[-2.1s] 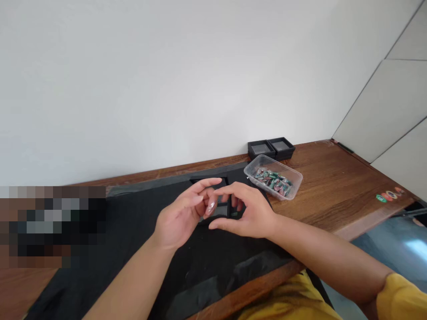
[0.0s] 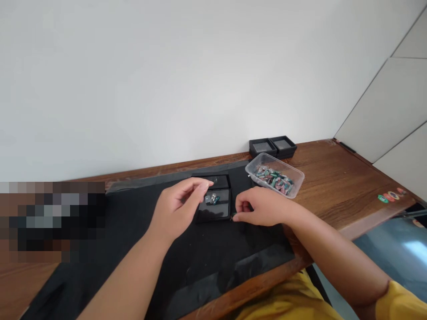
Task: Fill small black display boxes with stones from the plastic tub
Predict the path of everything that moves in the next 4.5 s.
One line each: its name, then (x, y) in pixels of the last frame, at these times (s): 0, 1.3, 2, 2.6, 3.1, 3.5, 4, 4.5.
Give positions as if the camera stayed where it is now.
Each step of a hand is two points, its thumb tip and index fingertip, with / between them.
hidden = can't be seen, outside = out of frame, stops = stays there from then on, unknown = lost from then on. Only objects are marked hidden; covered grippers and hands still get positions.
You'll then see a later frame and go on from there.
left hand: (207, 182)/(210, 187) (206, 182)/(208, 183) (209, 185)/(208, 183) (210, 189)/(209, 187) (209, 187)/(209, 187) (207, 185)/(208, 187) (212, 193)/(209, 187) (212, 194)/(209, 186)
right hand: (235, 221)/(242, 218) (224, 197)/(227, 200) (224, 192)/(225, 192) (229, 203)/(228, 201) (228, 202)/(224, 201) (227, 204)/(223, 185) (227, 208)/(221, 188) (224, 205)/(220, 191)

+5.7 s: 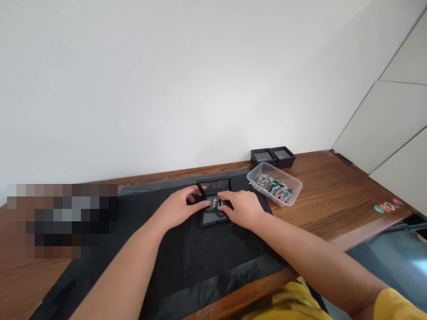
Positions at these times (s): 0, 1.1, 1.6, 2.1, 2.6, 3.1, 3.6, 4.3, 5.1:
left hand: (210, 199)/(206, 192) (209, 204)/(206, 192) (210, 204)/(207, 191) (210, 204)/(207, 191) (211, 204)/(207, 191) (210, 204)/(207, 190) (211, 203)/(207, 191) (211, 204)/(207, 191) (226, 200)/(229, 199)
right hand: (219, 207)/(217, 194) (239, 226)/(238, 220) (237, 230)/(235, 226) (240, 221)/(241, 221) (242, 224)/(240, 224) (243, 230)/(240, 227) (239, 227)/(239, 225) (240, 227)/(241, 228) (231, 192)/(237, 199)

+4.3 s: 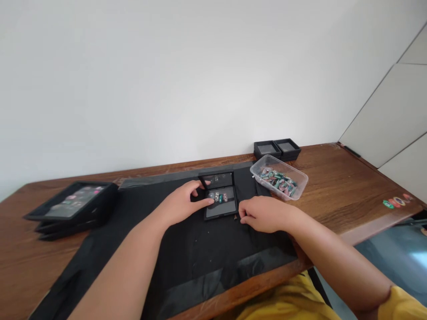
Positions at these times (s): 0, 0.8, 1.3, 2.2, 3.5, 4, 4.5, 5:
dark green stone: hidden (236, 191) (236, 188) (251, 171) hidden (230, 189) (232, 190) (233, 189)
left hand: (214, 197)/(210, 184) (229, 194)/(233, 193) (233, 194)/(236, 187) (228, 189)/(228, 185) (232, 190)/(234, 186) (229, 190)/(229, 182) (233, 193)/(228, 192) (236, 196)/(233, 192)
right hand: (244, 220)/(245, 222) (235, 186)/(241, 193) (231, 190)/(238, 197) (246, 166)/(245, 181) (263, 158)/(258, 173) (229, 193)/(232, 199) (233, 185)/(237, 194) (232, 184)/(238, 196)

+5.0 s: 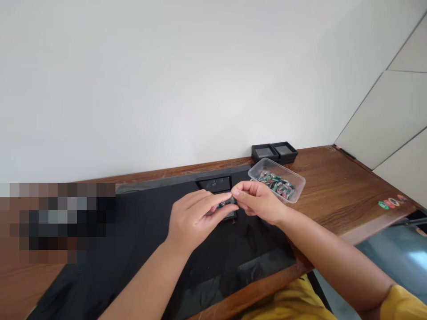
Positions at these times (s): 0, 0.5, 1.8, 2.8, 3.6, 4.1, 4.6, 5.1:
reddish-brown stone: hidden hidden hidden hidden hidden (245, 183) (234, 197) (229, 200)
left hand: (234, 201)/(231, 197) (234, 199)/(233, 192) (228, 198)/(227, 194) (228, 198)/(226, 194) (214, 190)/(211, 202) (231, 200)/(229, 181) (231, 201)/(235, 190) (229, 202)/(231, 193)
right hand: (230, 189)/(237, 200) (229, 187)/(237, 198) (239, 173)/(234, 189) (258, 162)/(256, 172) (265, 180)/(265, 181) (243, 176)/(247, 175) (233, 190)/(233, 185) (233, 181)/(233, 182)

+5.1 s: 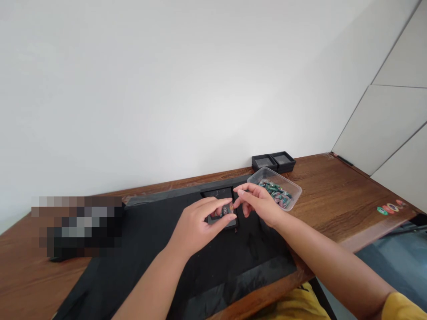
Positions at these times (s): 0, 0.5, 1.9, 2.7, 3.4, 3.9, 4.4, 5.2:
reddish-brown stone: (231, 209) (214, 219) (221, 226) (228, 244) (228, 246) hidden hidden (225, 253)
left hand: (231, 211)/(232, 203) (214, 222)/(214, 217) (219, 230)/(215, 231) (222, 250)/(227, 247) (224, 247)/(224, 249) (217, 268)/(220, 264) (219, 258)/(216, 267) (221, 253)/(217, 256)
right hand: (234, 191)/(234, 192) (231, 196)/(233, 200) (235, 199)/(236, 204) (231, 209)/(232, 211) (228, 221)/(228, 218) (227, 233)/(226, 227) (226, 232)/(227, 227) (227, 235)/(224, 230)

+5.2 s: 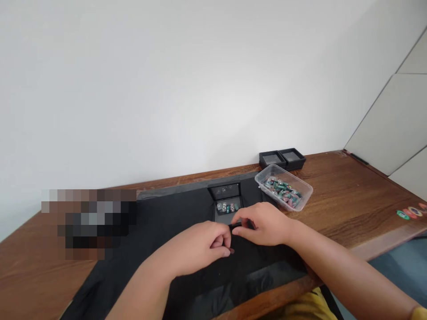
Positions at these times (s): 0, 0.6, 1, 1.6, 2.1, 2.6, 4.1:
reddish-brown stone: (232, 251) (233, 207) (233, 208) (236, 204) (239, 206) (239, 206) (244, 209)
left hand: (227, 251)/(223, 253) (229, 207)/(228, 211) (230, 205)/(231, 208) (232, 203)/(234, 207) (233, 206)/(237, 210) (231, 204)/(237, 210) (239, 207)/(242, 210)
right hand: (234, 233)/(231, 228) (233, 207)/(235, 209) (233, 209)/(233, 214) (238, 201)/(234, 211) (237, 201)/(238, 216) (239, 201)/(234, 213) (240, 210)/(230, 214)

